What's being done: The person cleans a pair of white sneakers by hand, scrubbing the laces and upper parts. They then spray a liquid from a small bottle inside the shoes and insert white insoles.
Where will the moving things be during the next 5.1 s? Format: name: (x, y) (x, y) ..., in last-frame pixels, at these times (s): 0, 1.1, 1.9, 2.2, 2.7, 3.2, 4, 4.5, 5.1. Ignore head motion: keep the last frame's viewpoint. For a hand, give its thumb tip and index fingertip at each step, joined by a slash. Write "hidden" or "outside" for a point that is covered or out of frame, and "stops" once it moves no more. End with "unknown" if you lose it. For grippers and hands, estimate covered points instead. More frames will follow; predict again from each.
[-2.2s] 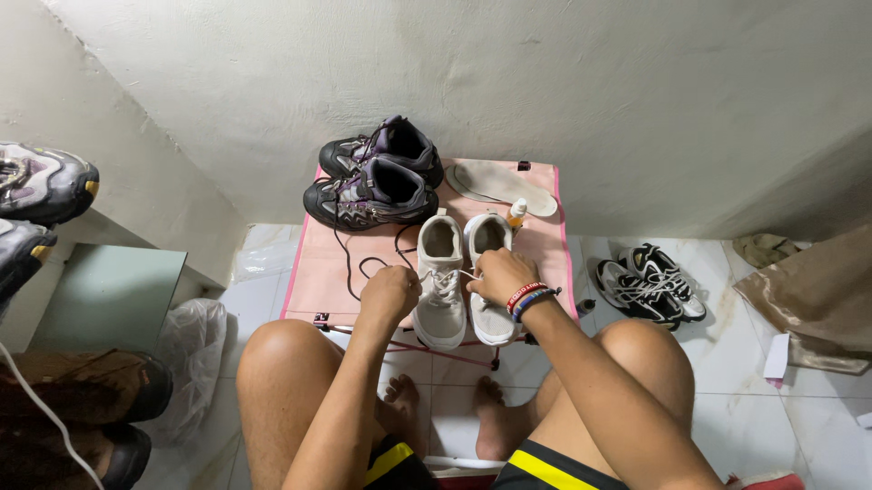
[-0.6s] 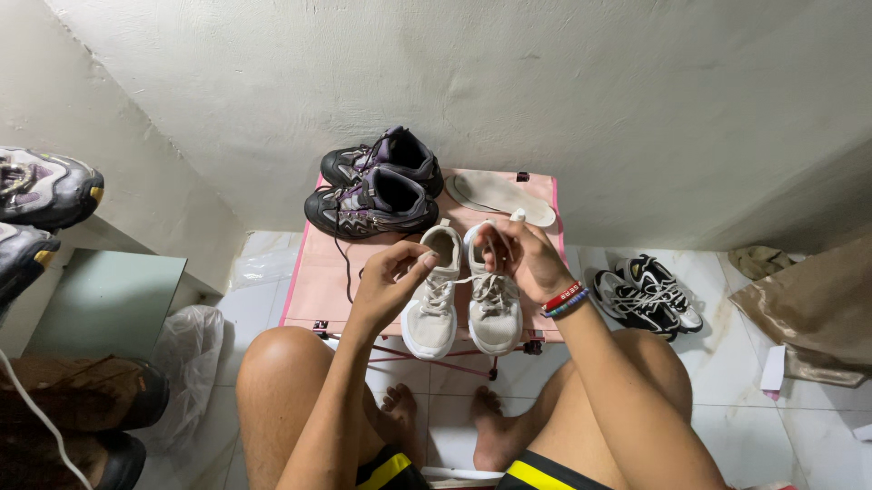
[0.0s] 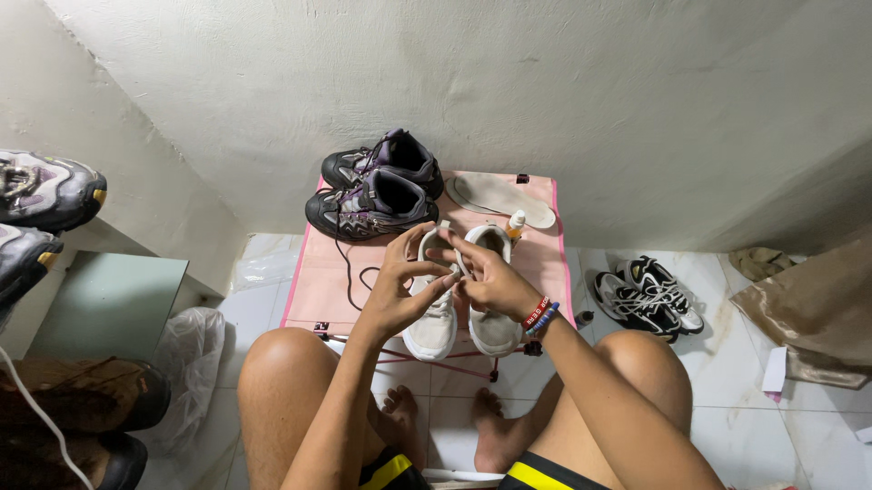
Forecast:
left hand: (454, 280)/(455, 277) (422, 283)/(421, 283) (442, 298)/(439, 284) (437, 294)/(435, 288) (442, 278)/(452, 290) (441, 275)/(442, 293) (431, 264)/(428, 242) (356, 274)/(350, 270) (412, 284)/(417, 271)
right hand: (460, 287)/(444, 230) (450, 256)/(437, 255) (440, 273)/(432, 286) (443, 277)/(433, 280) (448, 275)/(437, 275) (440, 277)/(428, 274) (439, 280)/(431, 279) (497, 298)/(484, 302) (452, 302)/(459, 300)

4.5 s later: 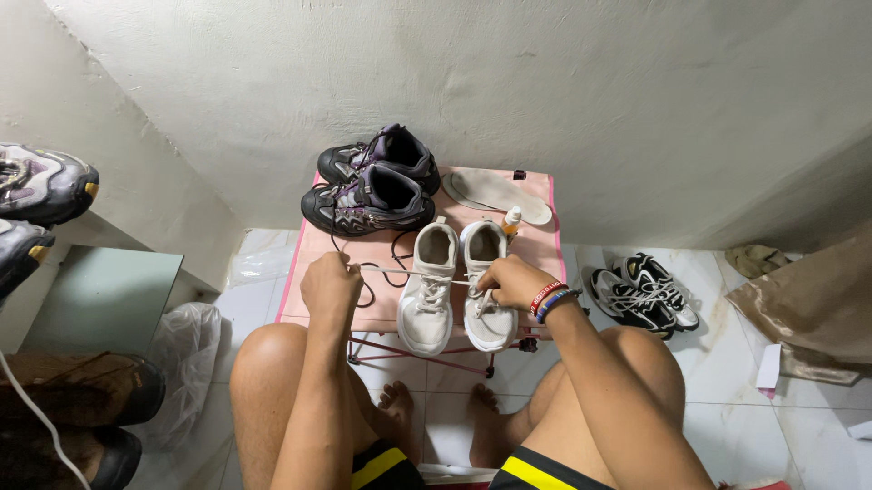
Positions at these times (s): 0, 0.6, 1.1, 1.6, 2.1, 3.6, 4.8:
left hand: (353, 269)/(347, 265) (410, 279)/(414, 266) (407, 278)/(400, 279) (401, 273)/(399, 277) (399, 265)/(412, 277) (410, 271)/(420, 253) (434, 287)/(427, 275)
right hand: (494, 293)/(482, 297) (449, 297)/(456, 295) (460, 289)/(469, 293) (460, 287)/(465, 287) (463, 283)/(467, 291) (440, 274)/(428, 266) (442, 272)/(439, 264)

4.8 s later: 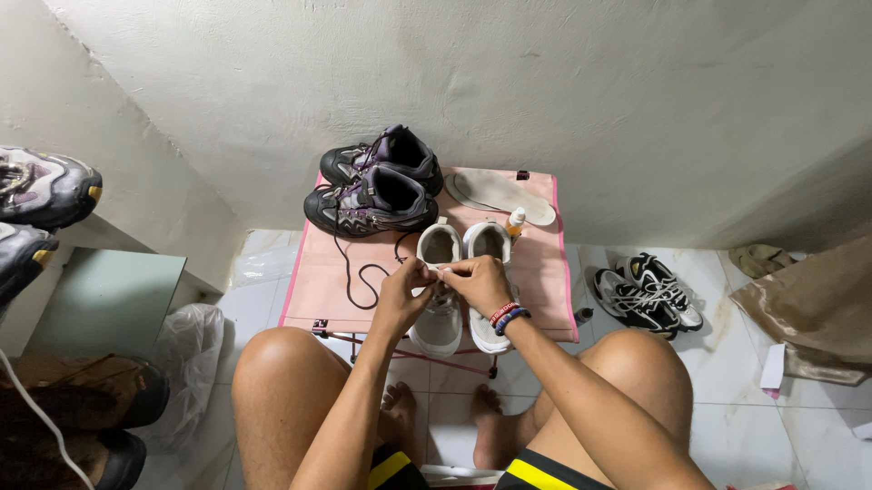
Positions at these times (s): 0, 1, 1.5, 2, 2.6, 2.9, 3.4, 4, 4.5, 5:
left hand: (436, 289)/(429, 278) (429, 275)/(434, 270) (434, 282)/(441, 270) (407, 280)/(410, 278) (396, 283)/(399, 283) (395, 282)/(398, 281) (409, 280)/(407, 252) (433, 278)/(430, 266) stops
right hand: (443, 274)/(440, 266) (438, 278)/(448, 282) (440, 281)/(446, 282) (456, 289)/(464, 289) (477, 287)/(482, 295) (482, 291)/(485, 297) (494, 268)/(493, 264) (492, 277)/(492, 270) (459, 282)/(453, 259) (445, 288)/(446, 273)

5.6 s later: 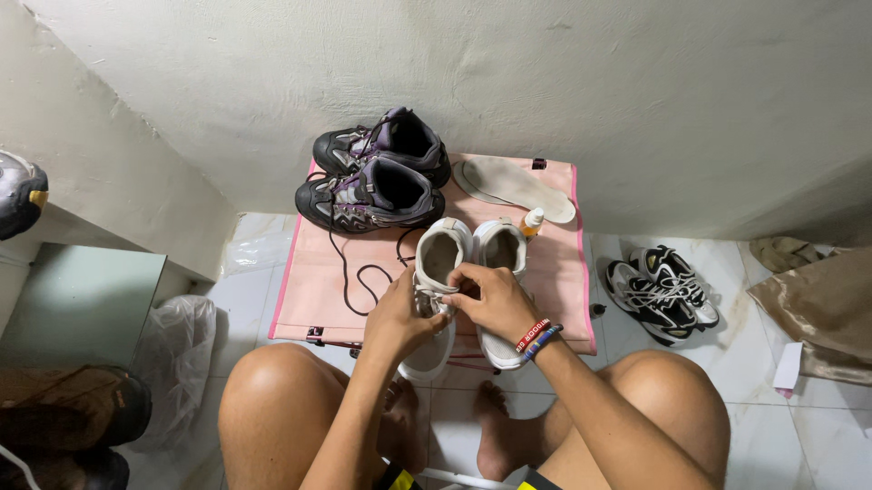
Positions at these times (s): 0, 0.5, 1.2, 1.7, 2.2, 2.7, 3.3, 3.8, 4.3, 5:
white sneaker: (433, 297) (425, 299) (434, 295) (438, 295) (414, 281) (411, 278) (406, 290) stops
white insole: (518, 188) (518, 188) (518, 188) (515, 183) (522, 178) (519, 154) (477, 227) (463, 232) (457, 244) (446, 259)
left hand: (451, 318)/(418, 266) (443, 310)/(416, 271) (454, 315)/(415, 275) (426, 308)/(426, 281) (411, 293)/(421, 281) (410, 279)/(421, 272) (427, 285)/(422, 272) (404, 252)/(406, 252) (414, 270)/(396, 271) (418, 276)/(415, 274)
right hand: (452, 301)/(453, 291) (462, 279)/(455, 253) (560, 199)/(555, 190) (554, 199)/(561, 185) (576, 179)/(567, 175) (595, 143)/(579, 132) (536, 189)/(517, 194) (486, 260)/(479, 193) (483, 257)/(470, 224) (467, 260)/(461, 249)

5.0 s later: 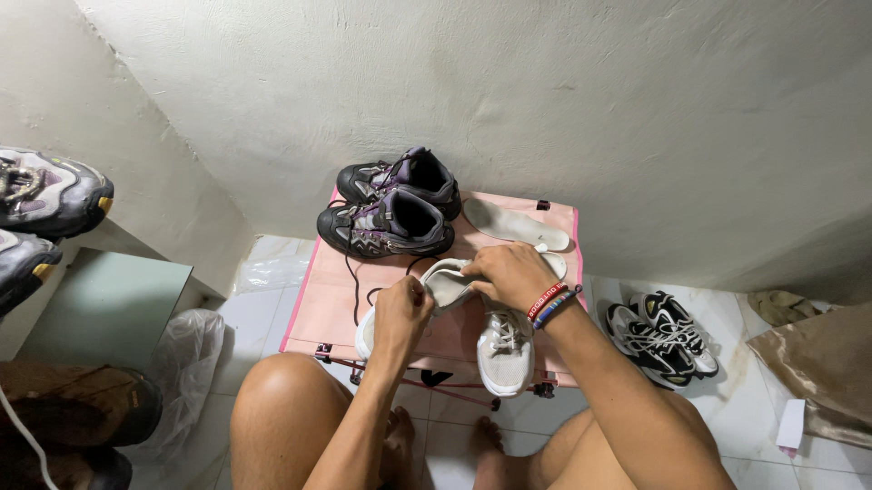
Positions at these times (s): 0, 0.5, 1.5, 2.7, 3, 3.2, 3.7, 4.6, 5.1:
white insole: (454, 284) (448, 285) (446, 284) (440, 290) (434, 295) (434, 297) (456, 287) (445, 289) (436, 295)
left hand: (427, 298)/(423, 296) (426, 295)/(423, 291) (440, 323)/(414, 267) (442, 319)/(426, 279) (441, 319)/(426, 281) (446, 319)/(426, 281) (442, 318)/(427, 279) (431, 328)/(422, 275) (431, 327)/(426, 277)
right hand: (473, 286)/(468, 276) (466, 284)/(459, 286) (468, 285)/(452, 264) (458, 299)/(448, 273) (449, 292)/(445, 286) (442, 291)/(441, 291) (478, 299)/(457, 268) (456, 298)/(451, 276) (454, 292)/(445, 279)

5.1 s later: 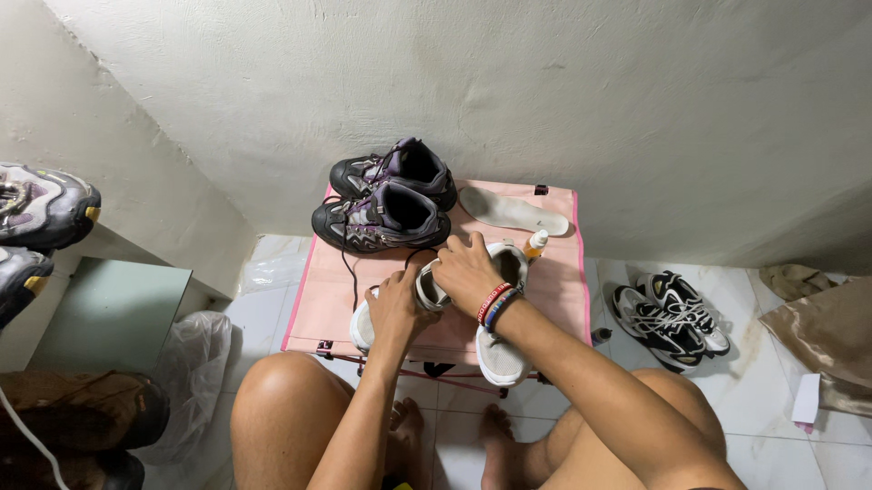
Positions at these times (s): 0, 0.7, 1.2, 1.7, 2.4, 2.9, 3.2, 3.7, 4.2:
right hand: (451, 283)/(442, 271) (453, 290)/(438, 278) (453, 265)/(456, 253) (454, 264)/(452, 266) (457, 281)/(448, 269) (450, 274)/(449, 276) (446, 273)/(443, 278) (439, 293)/(430, 285) (450, 272)/(452, 269)

